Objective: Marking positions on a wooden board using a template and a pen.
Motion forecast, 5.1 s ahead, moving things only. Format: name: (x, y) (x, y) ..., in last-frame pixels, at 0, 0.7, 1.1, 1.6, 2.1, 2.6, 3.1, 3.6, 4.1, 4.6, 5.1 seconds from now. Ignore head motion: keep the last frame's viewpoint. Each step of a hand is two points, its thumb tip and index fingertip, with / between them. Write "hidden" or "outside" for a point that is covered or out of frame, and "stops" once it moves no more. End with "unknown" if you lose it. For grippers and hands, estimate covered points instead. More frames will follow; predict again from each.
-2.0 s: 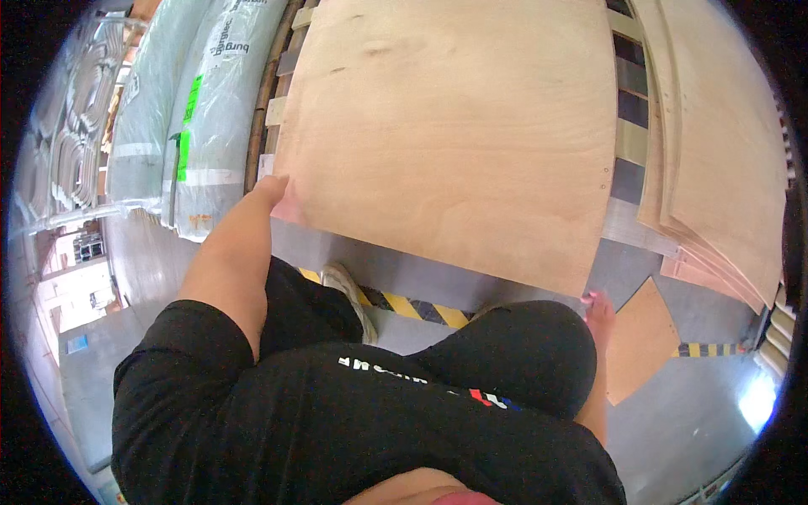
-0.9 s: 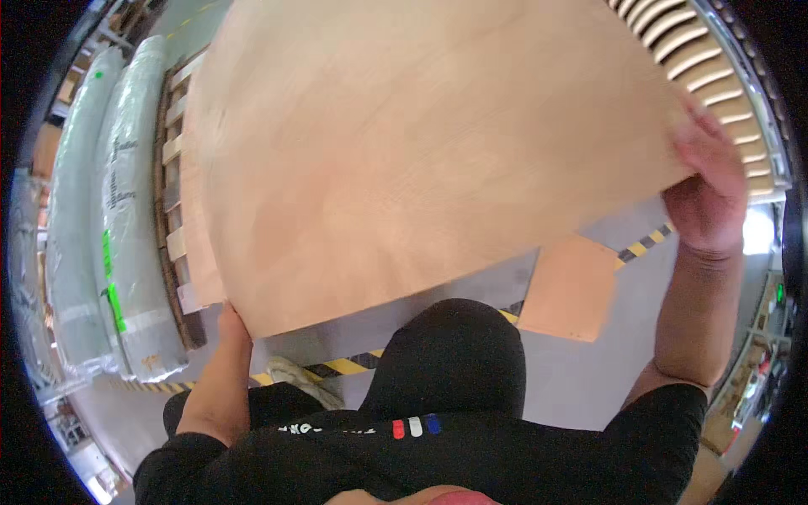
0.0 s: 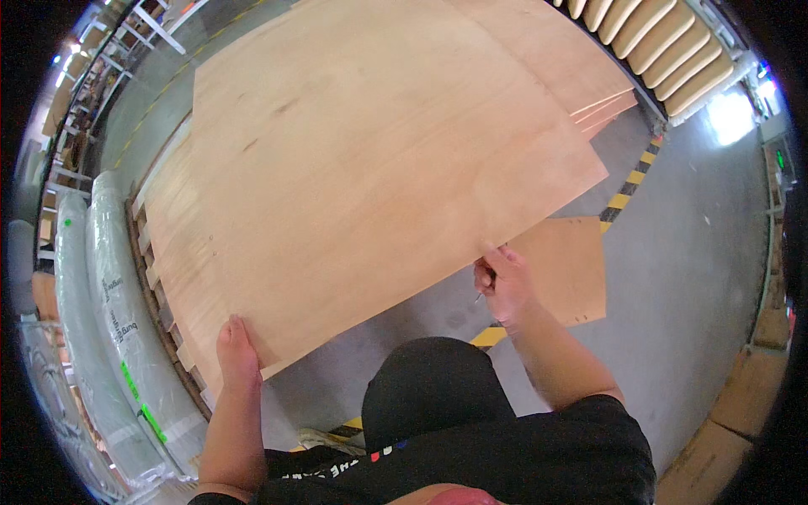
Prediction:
large plywood sheet: (372, 145) (441, 80) (455, 162) stops
brown template with holes: (562, 268) (562, 268) (562, 268) (562, 268) (544, 274) (555, 255) (539, 246) (544, 239) (546, 220) (537, 212) (541, 213)
thin dark pen: (481, 294) hidden hidden hidden hidden hidden hidden hidden hidden (548, 274) hidden
left hand: (235, 316)/(251, 326) (357, 174)/(361, 199) (324, 315)/(319, 310) (337, 348)/(325, 310) (315, 352)/(310, 317) (319, 348)/(314, 314) stops
right hand: (495, 245)/(479, 252) (569, 121)/(566, 126) (515, 257)/(514, 260) (577, 296)/(596, 290) (571, 302)/(580, 308) (579, 300)/(585, 304) (566, 318)/(571, 302) (588, 281)/(578, 277) (581, 260)/(573, 261) (567, 241)/(558, 244) (504, 241)/(516, 231)

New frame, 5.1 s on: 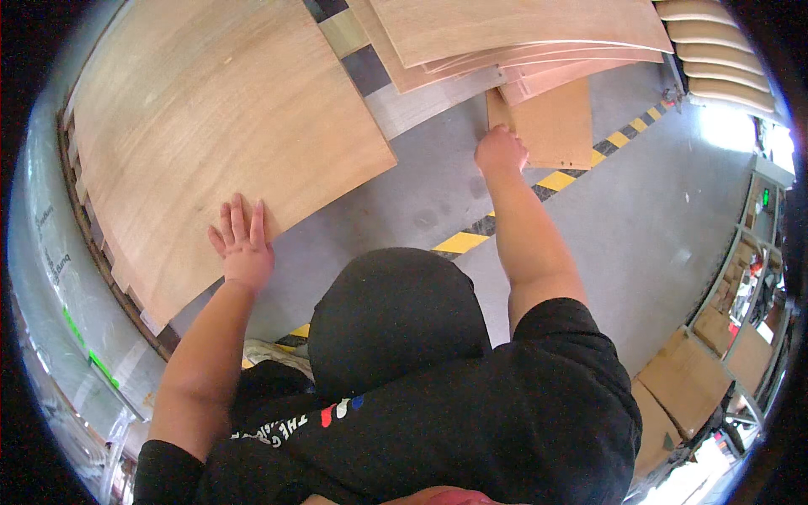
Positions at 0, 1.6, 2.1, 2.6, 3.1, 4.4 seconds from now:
large plywood sheet: (217, 120) (217, 120) (217, 120) (217, 120) (174, 108) (180, 143)
brown template with holes: (545, 121) (228, 57) (266, 166) (272, 139) (276, 133) (276, 133)
right hand: (488, 139)/(503, 131) (388, 132)/(353, 109) (357, 213)/(342, 189) (386, 166)/(402, 144) (386, 164)/(403, 145) (389, 197)/(422, 196)

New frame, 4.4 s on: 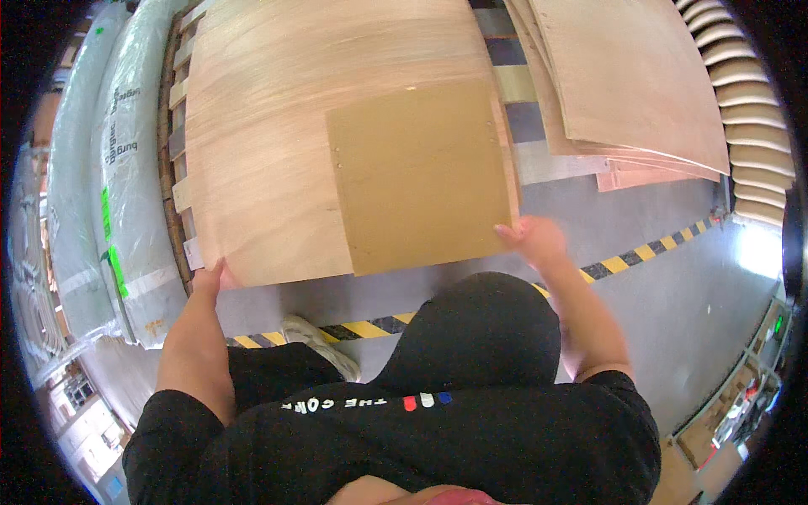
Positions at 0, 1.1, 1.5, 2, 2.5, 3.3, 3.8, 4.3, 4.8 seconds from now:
large plywood sheet: (338, 101) (364, 83) stops
left hand: (226, 258)/(213, 272) (373, 271)/(375, 223) (362, 240)/(335, 223) (359, 240)/(336, 226) (359, 243)/(339, 229) (368, 278)/(372, 244) (363, 276)/(369, 244) (362, 276)/(368, 245) (355, 278)/(365, 247)
right hand: (498, 232)/(519, 242) (502, 252)/(518, 217) (501, 253)/(515, 221) (503, 253)/(515, 223) (504, 255)/(517, 224) (509, 253)/(520, 223) (507, 253)/(518, 225) stops

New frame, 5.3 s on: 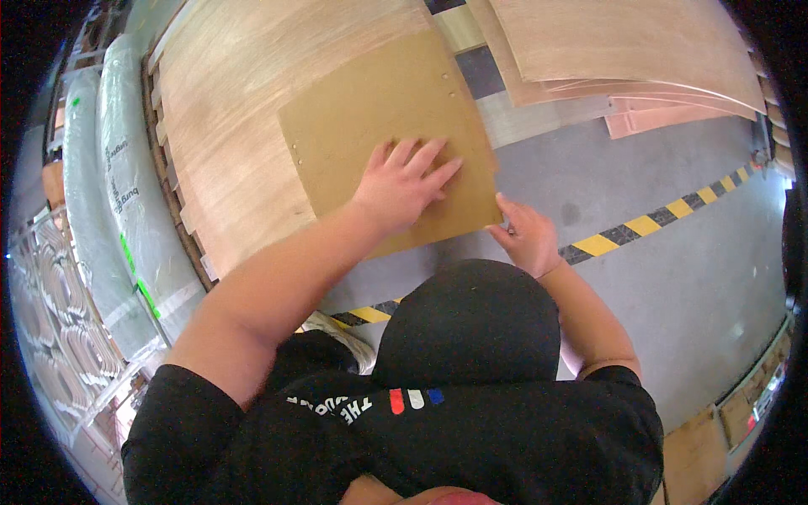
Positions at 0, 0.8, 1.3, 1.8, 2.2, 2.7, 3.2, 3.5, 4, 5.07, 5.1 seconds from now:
thin dark pen: hidden hidden hidden hidden hidden hidden (468, 88) (473, 79) (462, 75) (485, 105) (485, 111)
left hand: (435, 197)/(457, 161) (445, 166)/(469, 112) (441, 165)/(467, 110) (430, 143)/(460, 86) (433, 140)/(452, 86) (407, 118)/(409, 82) stops
right hand: (491, 231)/(499, 197) (492, 233)/(499, 200) (490, 233)/(497, 199) (491, 233)/(498, 200) (490, 233)/(498, 199) (501, 226)/(505, 199) (465, 89)/(466, 87) (470, 78)/(471, 77) (458, 74)/(461, 69) (481, 111)/(480, 108) (484, 114)/(482, 112)

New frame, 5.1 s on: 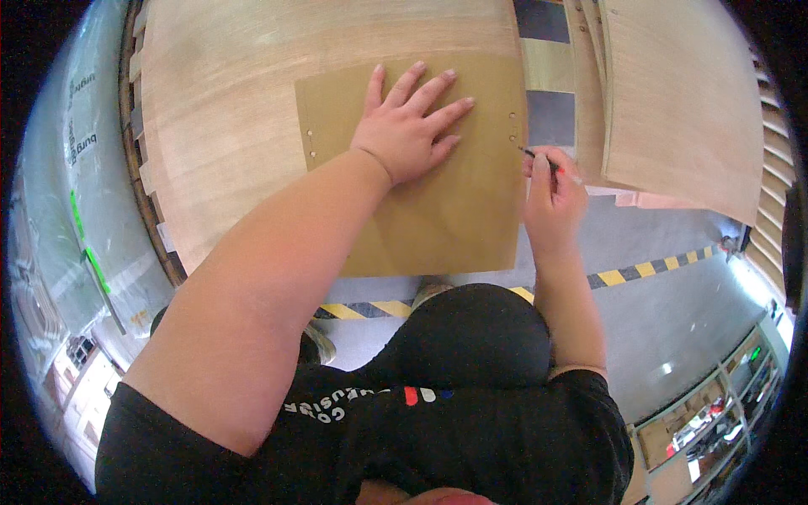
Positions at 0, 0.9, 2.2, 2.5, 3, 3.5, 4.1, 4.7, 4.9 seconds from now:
brown template with holes: (414, 164) (418, 152) (417, 153) (422, 151) (274, 114) (149, 204) (204, 193) (213, 196) (213, 197)
thin dark pen: (539, 158) (520, 245) hidden hidden (500, 241) (266, 237) (299, 213) (316, 220) (313, 219)
left hand: (452, 134)/(469, 98) (348, 242)/(360, 209) (344, 263)/(342, 232) (339, 205)/(318, 198) (208, 204)/(204, 173) (162, 278)/(154, 258) (202, 253)/(200, 245) (211, 259)/(202, 253) (210, 259)/(203, 253)
right hand: (537, 161)/(535, 156) (500, 243)/(521, 213) (505, 203)/(522, 190) (514, 194)/(524, 185) (471, 171)/(475, 169) (228, 196)/(224, 187) (265, 177)/(271, 180) (280, 181)/(291, 187) (277, 179)/(288, 184)

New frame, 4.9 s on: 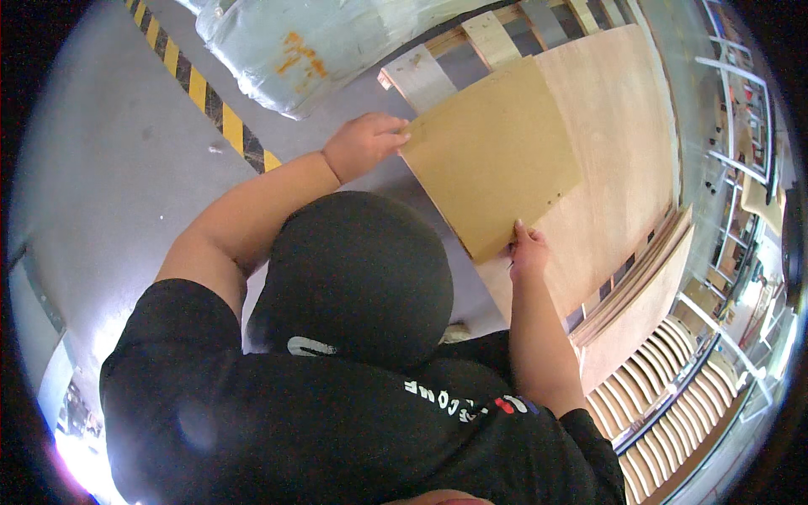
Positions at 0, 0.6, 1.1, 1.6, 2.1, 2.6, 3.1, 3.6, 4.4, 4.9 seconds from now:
thin dark pen: (511, 263) (513, 265) (514, 264) hidden hidden hidden hidden hidden (517, 90) (512, 89)
left hand: (398, 150)/(406, 140) (396, 151)/(407, 141) (395, 152)/(405, 139) (395, 154)/(405, 140) (393, 154)/(403, 140) (389, 148)/(400, 140) (371, 149)/(385, 140) (465, 154)/(483, 120) stops
right hand: (519, 218)/(518, 228) (516, 226)/(520, 238) (515, 226)/(519, 237) (513, 231)/(518, 240) (487, 171)/(521, 129) (485, 146)/(518, 88) (487, 145)/(518, 88) (486, 150)/(513, 92) (514, 89)/(511, 88) (510, 84)/(505, 87)

